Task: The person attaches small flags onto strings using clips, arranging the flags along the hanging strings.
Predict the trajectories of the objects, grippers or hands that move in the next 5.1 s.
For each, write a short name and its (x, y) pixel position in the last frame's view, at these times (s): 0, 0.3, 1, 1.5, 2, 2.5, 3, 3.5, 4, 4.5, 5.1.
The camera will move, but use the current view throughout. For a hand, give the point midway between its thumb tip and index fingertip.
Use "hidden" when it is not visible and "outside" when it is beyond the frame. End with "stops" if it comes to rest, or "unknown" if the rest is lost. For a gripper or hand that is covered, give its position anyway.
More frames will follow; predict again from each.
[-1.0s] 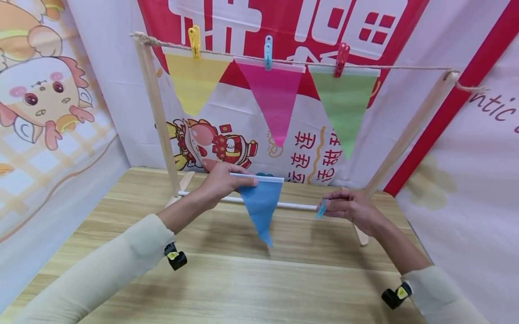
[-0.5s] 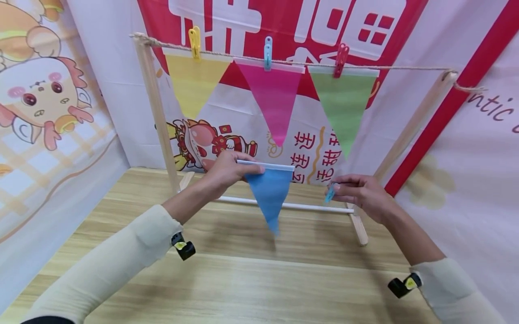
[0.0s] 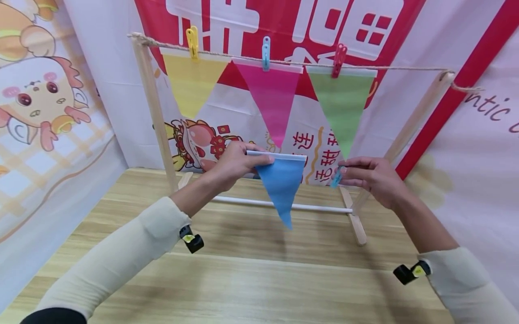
blue triangular flag: (281, 179) (288, 175) (299, 166) (311, 157) (326, 146) (334, 141) (343, 136) (355, 133) (373, 123) (393, 118) (409, 110)
turquoise clip: (337, 178) (340, 171) (349, 153) (358, 137) (375, 120) (385, 102) (383, 89) (388, 76) (397, 61) (404, 49) (408, 43)
left hand: (269, 157) (276, 152) (285, 142) (296, 133) (308, 119) (317, 114) (324, 110) (335, 105) (353, 95) (374, 92) (384, 83)
right hand: (336, 168) (341, 161) (347, 142) (358, 126) (376, 106) (386, 87) (383, 72) (389, 57) (401, 40) (409, 27) (413, 21)

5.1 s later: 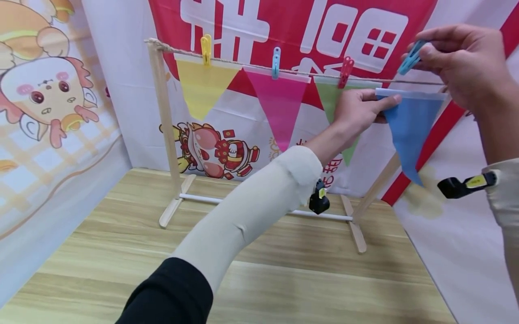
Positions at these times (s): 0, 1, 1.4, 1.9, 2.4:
blue triangular flag: (412, 121) (408, 113) stops
turquoise clip: (412, 58) (415, 70) (415, 70) (415, 71) (413, 76)
right hand: (418, 37) (421, 47) (422, 47) (423, 46) (416, 56)

